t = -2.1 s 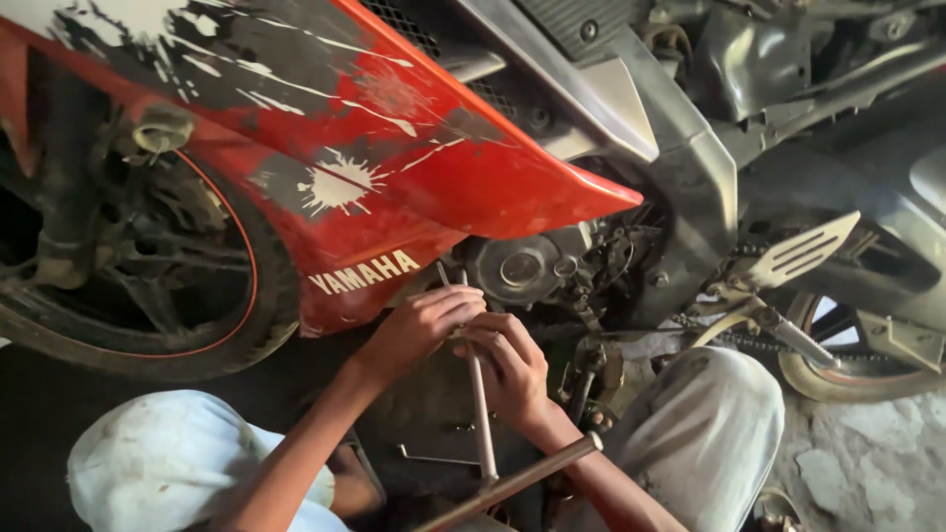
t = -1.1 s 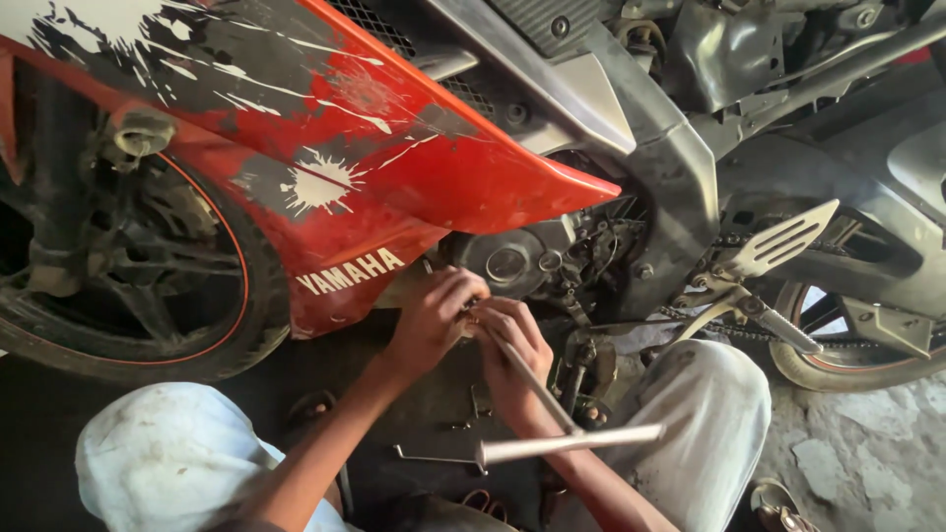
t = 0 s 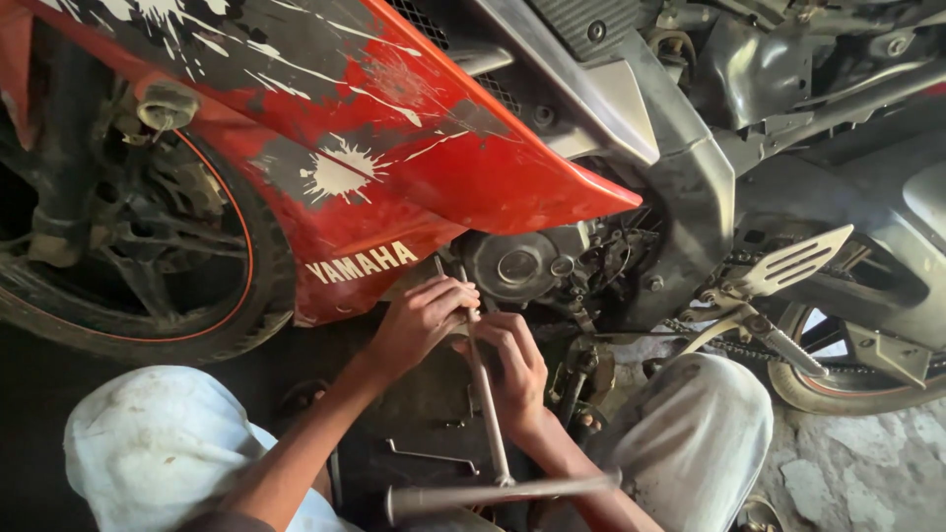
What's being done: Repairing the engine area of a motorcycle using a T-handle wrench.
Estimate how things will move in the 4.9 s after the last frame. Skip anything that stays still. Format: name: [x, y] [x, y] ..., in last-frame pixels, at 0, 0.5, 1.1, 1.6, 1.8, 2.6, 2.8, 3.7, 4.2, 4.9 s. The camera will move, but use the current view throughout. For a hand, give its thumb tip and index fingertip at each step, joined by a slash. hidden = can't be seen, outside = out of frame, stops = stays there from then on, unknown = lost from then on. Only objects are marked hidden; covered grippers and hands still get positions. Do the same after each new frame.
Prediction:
metal T-handle wrench: [483, 393] [467, 389] [464, 382] [494, 394] [490, 393] [491, 387] [485, 389] [495, 381] [472, 383] [483, 383]
left hand: [466, 313]/[473, 300] [458, 322]/[473, 304] [456, 320]/[473, 301] [474, 351]/[490, 327] [475, 337]/[490, 311] [474, 327]/[475, 308] [469, 329]/[483, 315] [474, 317]/[477, 300] [473, 315]/[465, 294] [456, 318]/[484, 301]
right hand: [460, 341]/[475, 323] [464, 346]/[464, 332] [453, 348]/[452, 325] [442, 361]/[477, 318] [439, 365]/[469, 326] [464, 349]/[477, 336] [476, 346]/[476, 336] [474, 339]/[478, 326] [472, 350]/[458, 330] [472, 357]/[468, 330]

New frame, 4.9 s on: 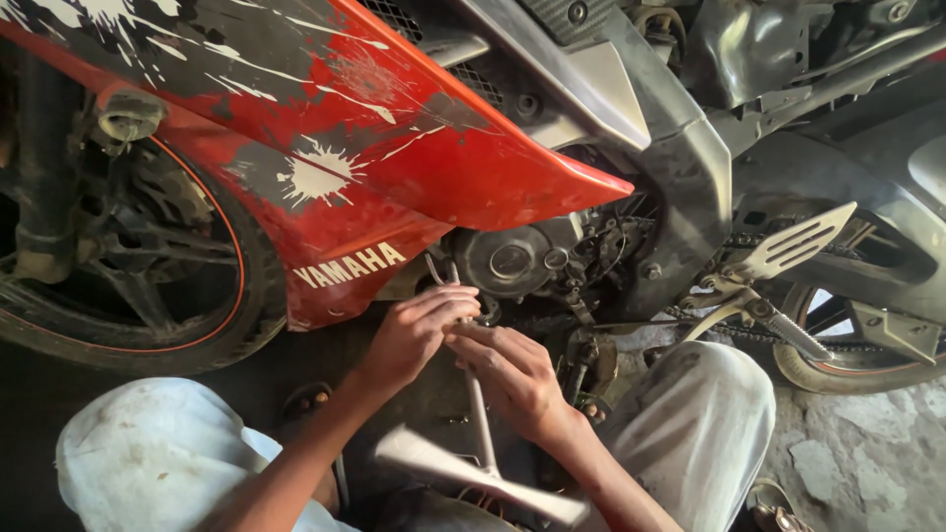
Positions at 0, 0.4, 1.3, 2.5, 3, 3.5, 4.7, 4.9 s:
metal T-handle wrench: [475, 390] [492, 385] [461, 397] [453, 408] [470, 409] [463, 412] [448, 397] [440, 399]
left hand: [445, 323]/[474, 305] [454, 313]/[464, 299] [462, 339]/[474, 317] [456, 358]/[475, 324] [466, 362]/[481, 320] [458, 360]/[472, 331] [453, 356]/[464, 326] [446, 348]/[448, 336]
right hand: [462, 364]/[456, 337] [469, 364]/[464, 343] [443, 384]/[453, 370] [440, 402]/[444, 388] [451, 412]/[441, 389] [428, 419]/[432, 386] [431, 408]/[431, 390] [431, 414]/[418, 399]

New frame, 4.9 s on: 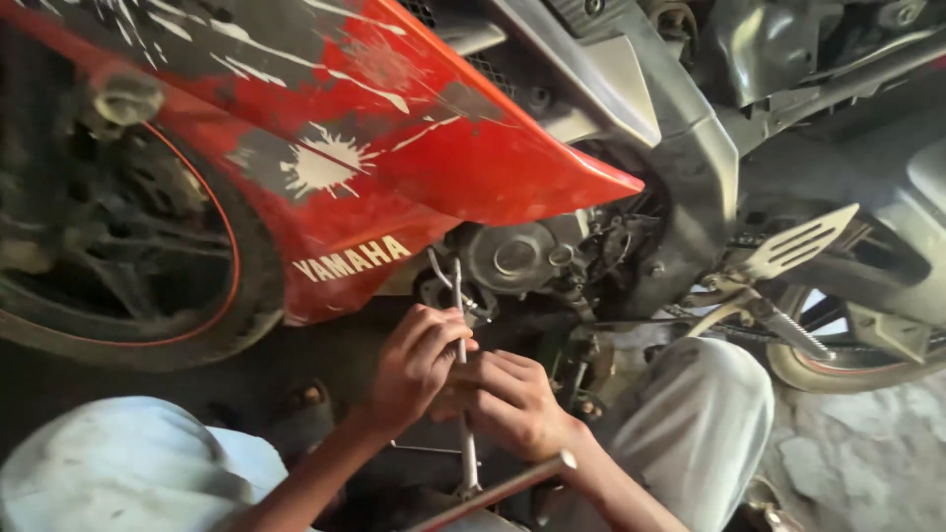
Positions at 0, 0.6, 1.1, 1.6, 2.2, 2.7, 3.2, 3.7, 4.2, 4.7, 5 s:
metal T-handle wrench: [464, 402] [467, 399] [460, 390] [468, 389] [487, 388] [490, 383] [476, 371] [494, 363] [514, 356] [509, 346] [506, 340]
left hand: [467, 349]/[471, 337] [470, 357]/[485, 329] [460, 362]/[484, 339] [458, 363]/[486, 347] [477, 355]/[493, 340] [469, 389]/[498, 363] [514, 430]/[554, 473] [503, 411]/[550, 396] [507, 328]/[520, 308] [507, 296]/[525, 277] [505, 295]/[515, 273]
right hand: [455, 418]/[445, 403] [463, 415]/[466, 401] [485, 507]/[427, 512] outside/[452, 493] [460, 485]/[483, 478] [461, 491]/[496, 491] [512, 471]/[499, 459] [531, 442]/[507, 459] [510, 454]/[530, 470] [545, 415]/[511, 401] [508, 406]/[498, 390]

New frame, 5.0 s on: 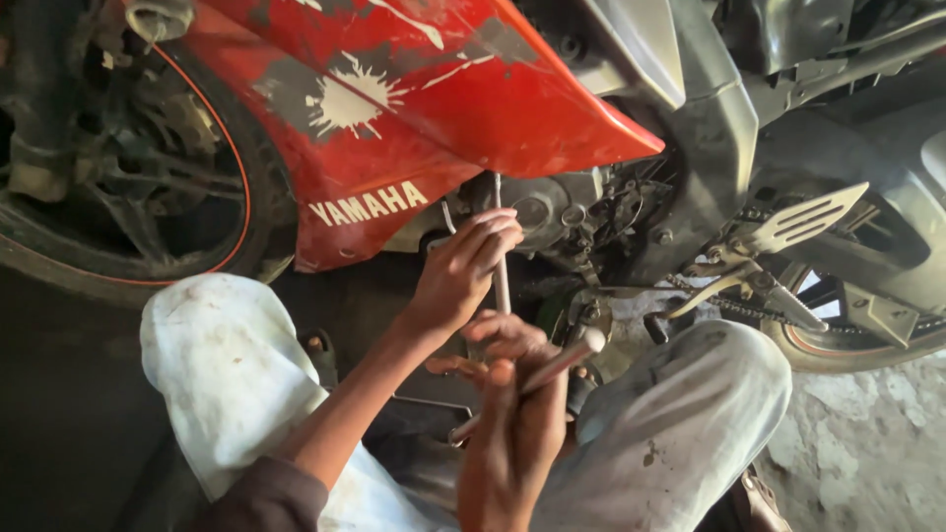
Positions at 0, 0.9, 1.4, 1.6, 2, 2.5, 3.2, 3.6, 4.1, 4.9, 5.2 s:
metal T-handle wrench: [503, 299] [485, 321] [537, 294] [532, 298] [536, 316] [546, 317] [527, 322] [532, 322] [518, 322] [533, 316] [529, 327]
left hand: [502, 258]/[514, 236] [453, 248]/[489, 231] [507, 262]/[525, 250] [521, 258]/[510, 239] [511, 265]/[531, 244] [515, 265]/[536, 247] [515, 260]/[519, 245] [504, 262]/[523, 245] [521, 264]/[513, 246] [508, 263]/[524, 246] [517, 260]/[513, 243]
right hand: [505, 358]/[495, 343] [419, 367]/[458, 363] [457, 328]/[502, 309] [499, 270]/[529, 262] [525, 293]/[528, 282] [521, 290]/[545, 275] [495, 288]/[518, 274] [510, 286]/[530, 274] [498, 284]/[519, 272] [514, 290]/[532, 280] [496, 289]/[523, 281]

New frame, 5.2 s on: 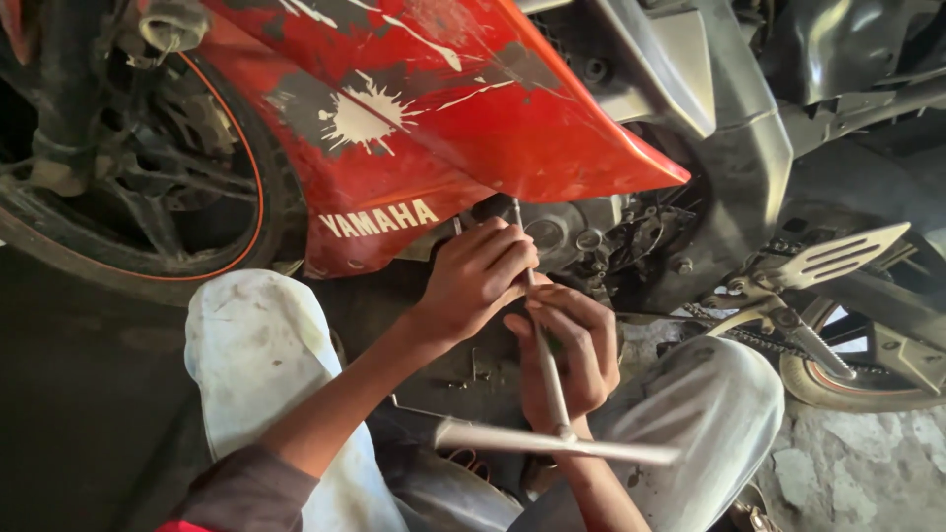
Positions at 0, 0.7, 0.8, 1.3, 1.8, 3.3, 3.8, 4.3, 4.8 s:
metal T-handle wrench: [542, 349] [550, 341] [551, 339] [558, 350] [550, 348] [510, 338] [539, 335] stops
left hand: [534, 279]/[531, 262] [536, 279]/[531, 260] [538, 283]/[544, 265] [525, 267]/[533, 259] [529, 286]/[544, 258] [536, 305]/[564, 273] [532, 300]/[553, 273] [509, 289]/[544, 258] [512, 280]/[548, 258]
right hand: [511, 308]/[539, 303] [522, 307]/[557, 300] [535, 303]/[554, 295] [524, 314]/[537, 295] [507, 335]/[526, 292] [484, 356]/[479, 324] [518, 343]/[522, 299] [516, 315]/[523, 293] [500, 329]/[528, 299]

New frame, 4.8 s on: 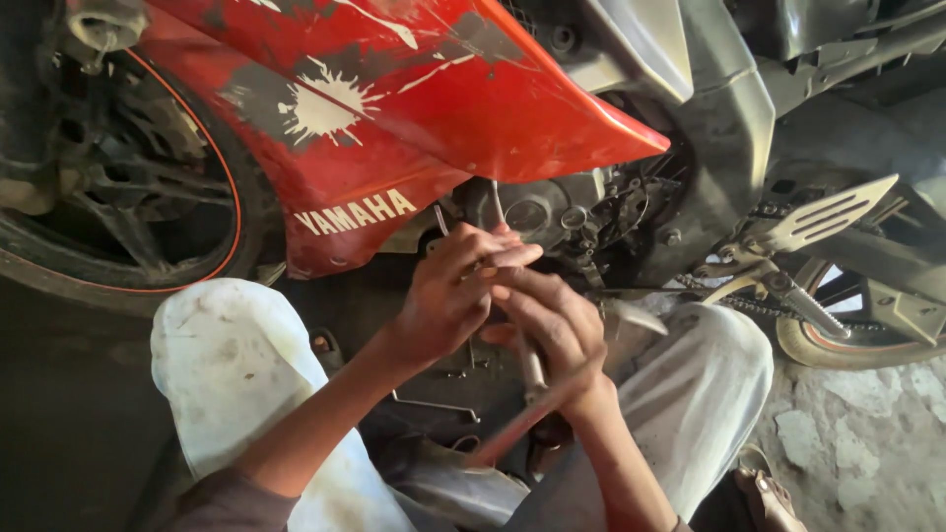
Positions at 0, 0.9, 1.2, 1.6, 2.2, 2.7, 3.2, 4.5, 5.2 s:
metal T-handle wrench: [522, 325] [508, 314] [497, 313] [493, 322] [511, 315] [505, 321] [512, 319] [505, 321] [528, 322]
left hand: [491, 268]/[526, 243] [507, 289]/[525, 260] [502, 273]/[519, 252] [511, 301]/[518, 279] [508, 266]/[508, 249] [485, 256]/[511, 244] [485, 265]/[532, 248] [498, 266]/[508, 254] [524, 267]/[515, 257]
right hand: [480, 319]/[505, 287] [489, 382]/[506, 337] [472, 399]/[489, 361] [527, 386]/[540, 371] [487, 317]/[504, 295] [497, 305]/[497, 274] [502, 307]/[518, 300] [473, 316]/[506, 298] [497, 308]/[527, 298]

